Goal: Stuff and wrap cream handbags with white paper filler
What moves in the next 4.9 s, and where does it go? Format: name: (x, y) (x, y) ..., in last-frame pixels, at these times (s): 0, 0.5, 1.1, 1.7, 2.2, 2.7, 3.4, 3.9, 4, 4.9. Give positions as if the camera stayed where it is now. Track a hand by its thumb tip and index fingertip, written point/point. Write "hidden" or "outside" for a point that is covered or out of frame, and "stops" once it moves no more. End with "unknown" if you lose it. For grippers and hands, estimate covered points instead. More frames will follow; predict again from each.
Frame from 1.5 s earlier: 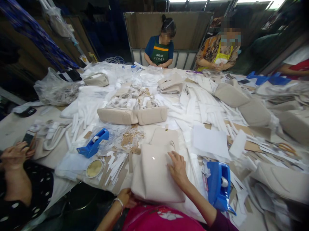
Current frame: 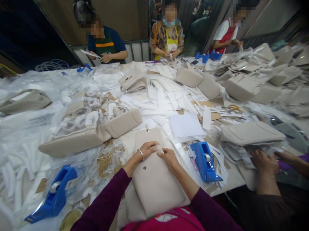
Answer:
cream handbag: (154, 175) (149, 176) (143, 181) (147, 180) (148, 177) (147, 175) (147, 175) (147, 175) (146, 175) (145, 171)
left hand: (158, 150)/(158, 149) (126, 159)/(130, 157) (125, 153)/(125, 155) (136, 189)/(127, 176) (132, 185)/(129, 173) (140, 158)/(131, 153) (134, 156)/(133, 157) (134, 157)/(135, 156) (134, 157)/(134, 155) (136, 156)/(136, 153)
right hand: (158, 154)/(158, 152) (159, 153)/(161, 155) (127, 164)/(132, 158) (139, 159)/(143, 160) (135, 157)/(136, 157) (134, 155)/(135, 155) (137, 158)/(140, 156) (136, 155)/(137, 156) (135, 155)/(137, 155) (133, 153)/(134, 154)

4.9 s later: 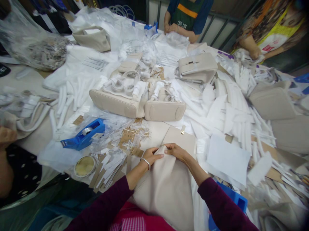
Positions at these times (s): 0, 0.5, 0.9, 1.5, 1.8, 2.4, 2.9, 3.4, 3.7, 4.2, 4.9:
left hand: (163, 155)/(162, 150) (163, 151)/(160, 150) (162, 152)/(159, 151) (157, 156)/(153, 157) (155, 156)/(152, 152) (155, 157)/(155, 155) (153, 155)/(155, 150) (155, 156)/(160, 154) (160, 157)/(163, 157) (173, 187)/(180, 171) (170, 187)/(178, 171)
right hand: (165, 153)/(162, 152) (181, 144)/(179, 139) (184, 171)/(188, 168) (187, 169)/(187, 175) (186, 170)/(186, 174) (188, 170)/(188, 172) (189, 173)/(188, 173) (191, 177)/(186, 169) (191, 177)/(187, 169) unknown

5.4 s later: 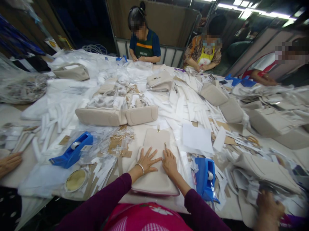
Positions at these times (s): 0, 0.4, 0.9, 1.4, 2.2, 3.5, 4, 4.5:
left hand: (156, 171)/(162, 158) (157, 169)/(162, 157) (158, 166)/(157, 151) (158, 166)/(156, 152) (159, 165)/(162, 153) (158, 169)/(161, 157) unknown
right hand: (164, 158)/(164, 150) (164, 151)/(161, 147) (165, 153)/(159, 152) (164, 152)/(161, 151) (170, 145)/(169, 145) (165, 152)/(166, 146) (202, 224)/(179, 195) unknown

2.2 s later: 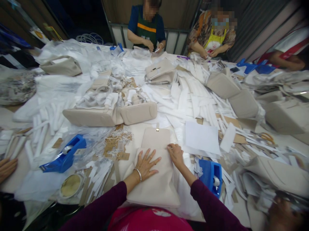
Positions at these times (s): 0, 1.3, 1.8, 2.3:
right hand: (170, 148)/(170, 147) (165, 156)/(166, 149) outside unknown

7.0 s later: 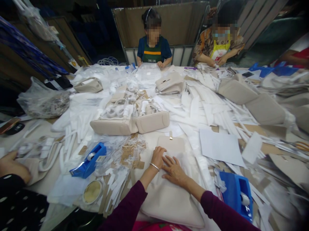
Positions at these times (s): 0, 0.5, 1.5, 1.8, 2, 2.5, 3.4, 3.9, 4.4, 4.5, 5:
cream handbag: (171, 183) (170, 180) (170, 182) (171, 182) (171, 182) (171, 183) (171, 166) (173, 168) (175, 169) (174, 176) (171, 183)
thin white paper sheet: (170, 168) (168, 171) (169, 172) (171, 172) (171, 172) (171, 174) (173, 175) (174, 174) (175, 173) (174, 177) (170, 175)
white filler strip: hidden hidden hidden hidden hidden hidden hidden hidden (250, 137) (252, 127) (164, 153)
left hand: (159, 156)/(163, 153) (168, 160)/(163, 157) (169, 163)/(163, 157) (170, 163)/(164, 157) (170, 163)/(164, 159) (165, 158)/(163, 159) (173, 181)/(177, 165) unknown
right hand: (162, 178)/(159, 165) (172, 162)/(172, 156) (170, 164)/(175, 159) (170, 164)/(175, 159) (171, 164)/(175, 160) (176, 161)/(174, 159) (178, 169)/(176, 161) (252, 148)/(246, 145) (248, 131)/(250, 133) (249, 126)/(249, 125) (171, 155)/(168, 154)

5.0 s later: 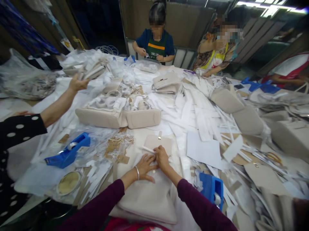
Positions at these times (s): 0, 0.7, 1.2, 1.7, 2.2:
left hand: (155, 182)/(160, 166) (153, 167)/(152, 154) (154, 168)/(153, 155) (154, 168)/(155, 156) (153, 168)/(155, 158)
right hand: (157, 153)/(154, 151) (154, 156)/(152, 156) (155, 154)/(155, 155) (164, 145)/(162, 142) (155, 140)/(160, 139)

